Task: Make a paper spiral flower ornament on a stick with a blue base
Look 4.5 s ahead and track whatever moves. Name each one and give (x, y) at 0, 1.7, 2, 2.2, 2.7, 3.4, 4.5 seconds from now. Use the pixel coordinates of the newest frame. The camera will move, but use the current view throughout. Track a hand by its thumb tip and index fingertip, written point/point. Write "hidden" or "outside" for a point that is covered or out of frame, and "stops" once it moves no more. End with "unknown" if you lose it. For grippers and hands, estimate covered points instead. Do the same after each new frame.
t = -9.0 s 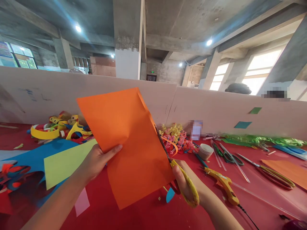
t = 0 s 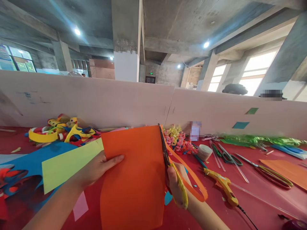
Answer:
orange paper sheet: (133, 176) (73, 175) stops
scissors with yellow and red handles: (171, 167) hidden (157, 179) (156, 182) (193, 153) (180, 174) (180, 173)
narrow orange paper strip: (199, 185) hidden (189, 180) (181, 167) (150, 181) (119, 191) (239, 183)
wooden stick with round blue base: (168, 198) (168, 198) (168, 198) (168, 198) (168, 198) (168, 198) (163, 193)
left hand: (122, 155)/(128, 147) (132, 143)/(139, 143) (138, 147)/(145, 143) (139, 148)/(140, 147) (131, 145)/(129, 144) (141, 145)/(142, 148) (163, 184)/(156, 194)

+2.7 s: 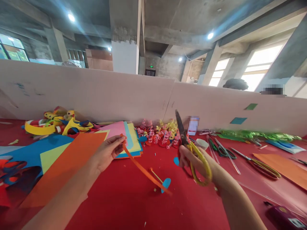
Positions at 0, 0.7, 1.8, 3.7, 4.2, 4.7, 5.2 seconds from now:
scissors with yellow and red handles: (188, 147) (175, 167) stops
narrow orange paper strip: (145, 172) (113, 182) (231, 175) (176, 201) stops
wooden stick with round blue base: (162, 181) (162, 181) (159, 184) (140, 165) stops
yellow hot glue gun: (214, 174) (214, 174) hidden hidden (183, 147) (157, 159) (155, 161)
left hand: (128, 138)/(126, 138) (136, 138)/(137, 141) (159, 175)/(152, 185) (143, 160)/(143, 159) (141, 159)/(142, 157) stops
right hand: (178, 146)/(185, 164) (170, 158)/(173, 163) (207, 153)/(205, 157) unknown

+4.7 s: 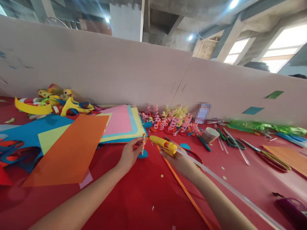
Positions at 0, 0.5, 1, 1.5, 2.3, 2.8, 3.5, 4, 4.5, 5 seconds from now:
wooden stick with round blue base: (143, 149) (143, 150) (143, 150) (144, 149) (144, 150) (145, 151) (147, 150) (147, 151) (147, 151) (149, 154)
yellow hot glue gun: (165, 145) (162, 147) (162, 147) (162, 147) (162, 147) (194, 138) (209, 148) (218, 157) stops
left hand: (145, 143)/(145, 141) (146, 143)/(146, 142) (146, 143)/(146, 141) (146, 144)/(146, 142) (146, 143)/(146, 142) (147, 144)/(146, 143) (149, 146)/(148, 145) (149, 146)/(150, 144) (149, 147)/(150, 144) (152, 149)/(152, 150)
right hand: (160, 152)/(159, 150) (159, 153)/(160, 155) (159, 152)/(160, 155) (159, 152)/(160, 155) (159, 152)/(161, 155) (185, 146)/(185, 149) (201, 149)/(205, 154) (161, 150)/(159, 149) (159, 148)/(156, 146) (156, 143)/(155, 146)

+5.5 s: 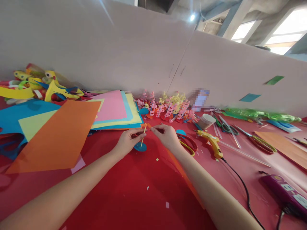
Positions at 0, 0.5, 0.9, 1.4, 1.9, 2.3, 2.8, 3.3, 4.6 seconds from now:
narrow orange paper strip: (177, 166) (177, 166) (176, 166) (174, 166) (148, 136) (150, 143) (151, 148) (154, 150) (160, 157)
right hand: (152, 129)/(150, 131) (151, 129)/(148, 130) (149, 131)/(146, 130) (149, 130)/(146, 130) (145, 132)/(146, 131) (144, 132)/(147, 132) (146, 132)/(148, 133) stops

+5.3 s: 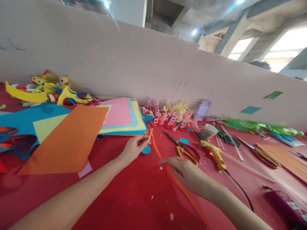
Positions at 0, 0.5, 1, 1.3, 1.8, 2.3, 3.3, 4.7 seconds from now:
narrow orange paper strip: (168, 168) (120, 161) (158, 132) (166, 127) (157, 140) (151, 143) (148, 129) (155, 136)
right hand: (172, 167)/(161, 167) (144, 143)/(141, 146) (156, 135)/(154, 129) (161, 144)/(159, 142) (164, 147)/(160, 144) (157, 157)/(151, 158) (148, 135)/(147, 128) (156, 141)/(155, 142)

